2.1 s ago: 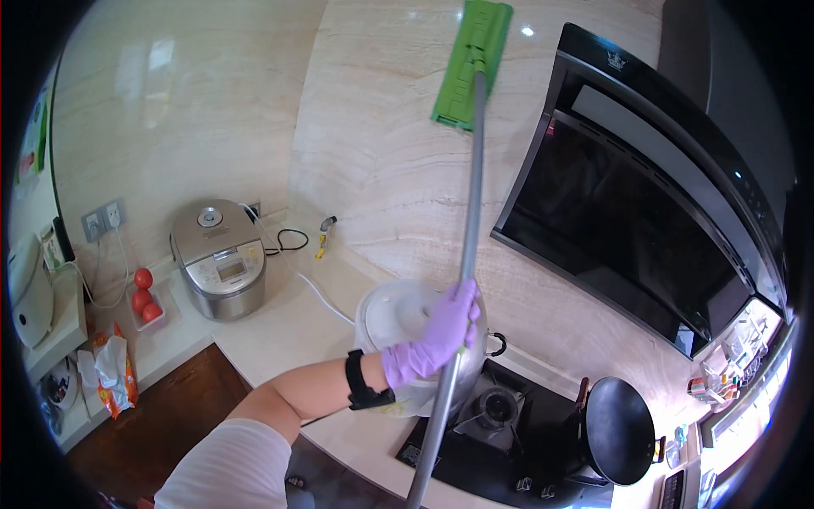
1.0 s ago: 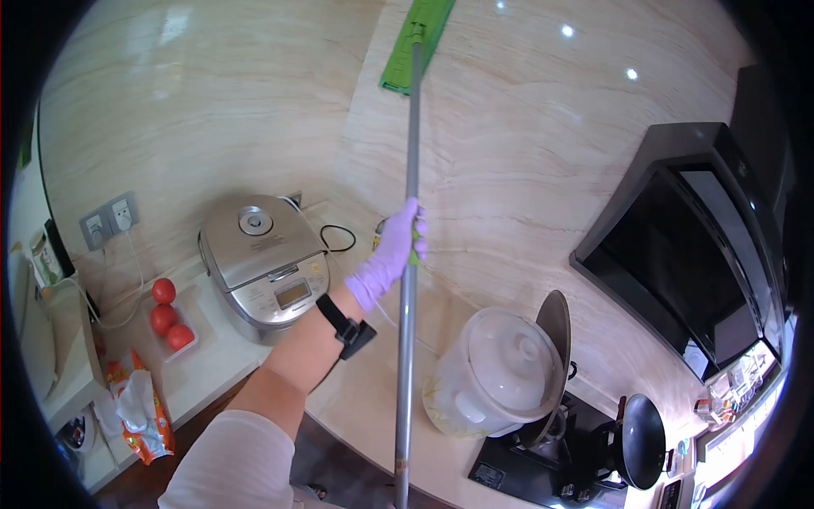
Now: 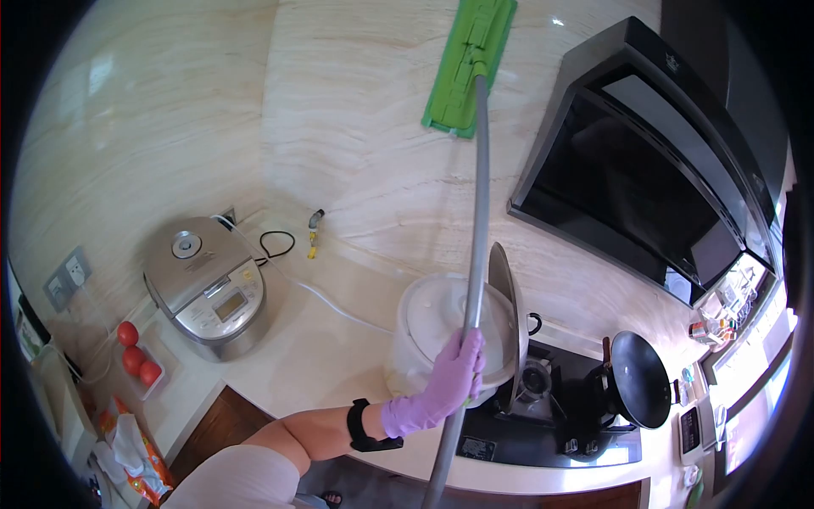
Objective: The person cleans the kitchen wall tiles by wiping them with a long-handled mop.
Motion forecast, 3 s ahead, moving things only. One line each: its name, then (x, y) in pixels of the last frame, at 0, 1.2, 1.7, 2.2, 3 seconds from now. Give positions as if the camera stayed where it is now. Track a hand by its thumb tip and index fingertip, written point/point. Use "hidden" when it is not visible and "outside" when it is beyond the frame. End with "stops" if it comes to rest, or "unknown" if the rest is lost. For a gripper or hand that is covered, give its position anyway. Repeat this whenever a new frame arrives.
green flat mop with long grey handle: (466, 369) (442, 452) hidden hidden (400, 436)
left hand: (476, 330)/(482, 344) (444, 412)/(453, 424) unknown

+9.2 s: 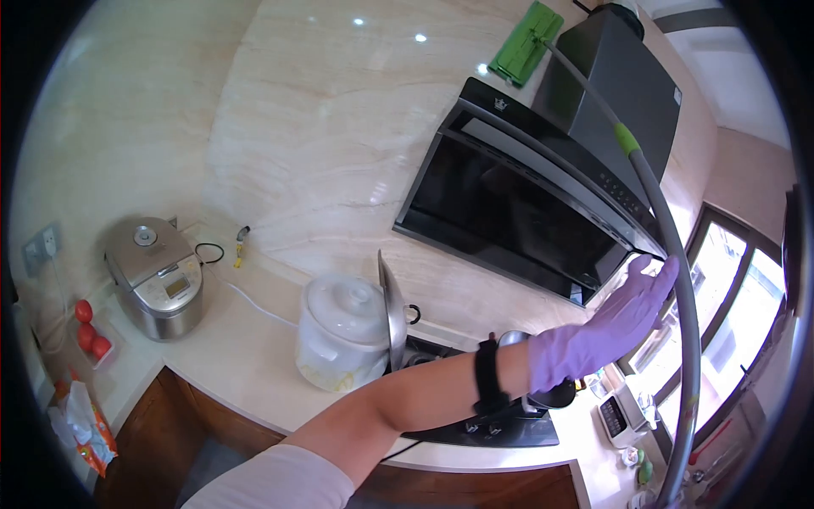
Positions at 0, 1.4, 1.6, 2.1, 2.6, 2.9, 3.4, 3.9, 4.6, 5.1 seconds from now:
green flat mop with long grey handle: hidden outside outside outside outside outside outside (585, 1) (588, 96) (593, 132)

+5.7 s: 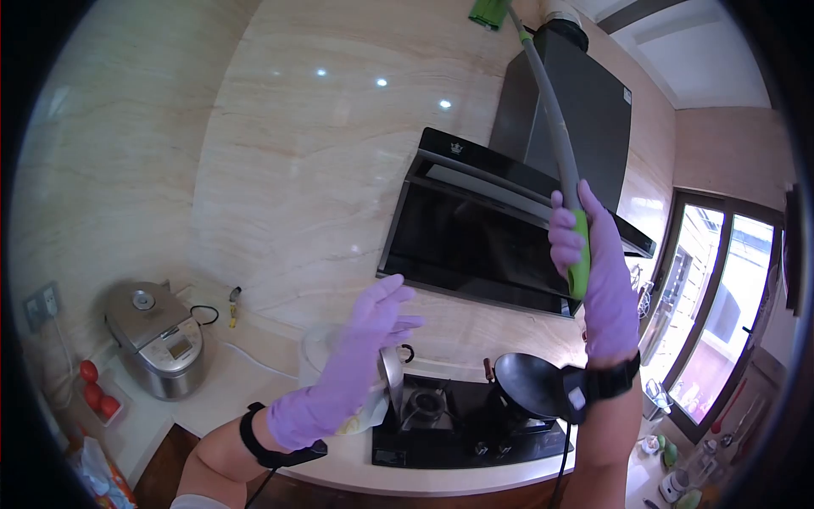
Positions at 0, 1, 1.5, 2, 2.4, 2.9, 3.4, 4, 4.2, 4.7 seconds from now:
green flat mop with long grey handle: (525, 37) (462, 31) (427, 10) outside outside (343, 21) (310, 130) (243, 105) (244, 118) (353, 160)
left hand: (395, 303)/(402, 278) (197, 330)/(217, 312) (190, 329)/(209, 312) (149, 328)/(165, 313) (148, 324)/(163, 313) (169, 331)/(182, 319) (253, 312)/(250, 299) (267, 205)/(253, 194) (268, 225)/(253, 212) (341, 316)/(323, 289)
right hand: (588, 180)/(564, 197) (459, 178)/(442, 208) (432, 145)/(422, 177) (377, 110)/(373, 138) (350, 111)/(350, 136) (331, 164)/(329, 188) (284, 352)/(284, 369) (264, 295)/(265, 316) (271, 313)/(268, 334) (331, 396)/(317, 412)

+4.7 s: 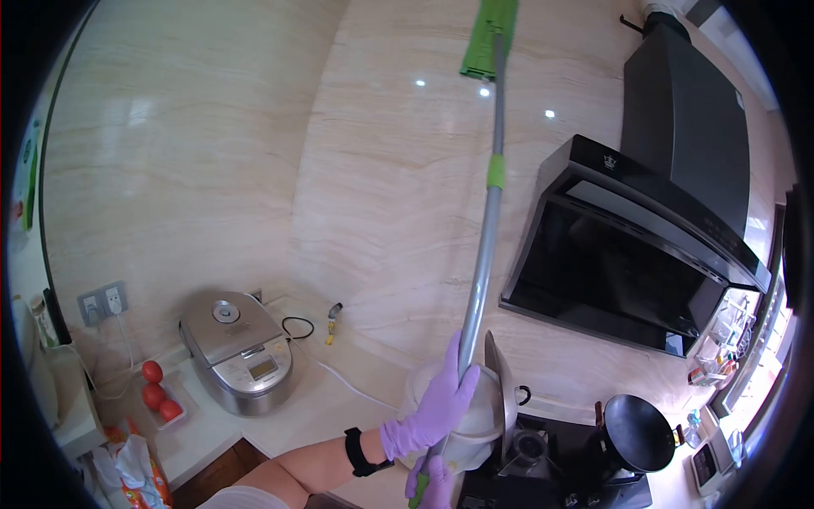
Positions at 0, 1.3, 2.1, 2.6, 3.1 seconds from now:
green flat mop with long grey handle: (496, 172) (433, 337) (342, 320) (482, 453) (463, 489)
left hand: (473, 369)/(453, 332) (428, 384)/(438, 387) (349, 359)/(362, 365) (482, 492)/(488, 495) outside
right hand: (440, 454)/(419, 469) outside outside outside outside

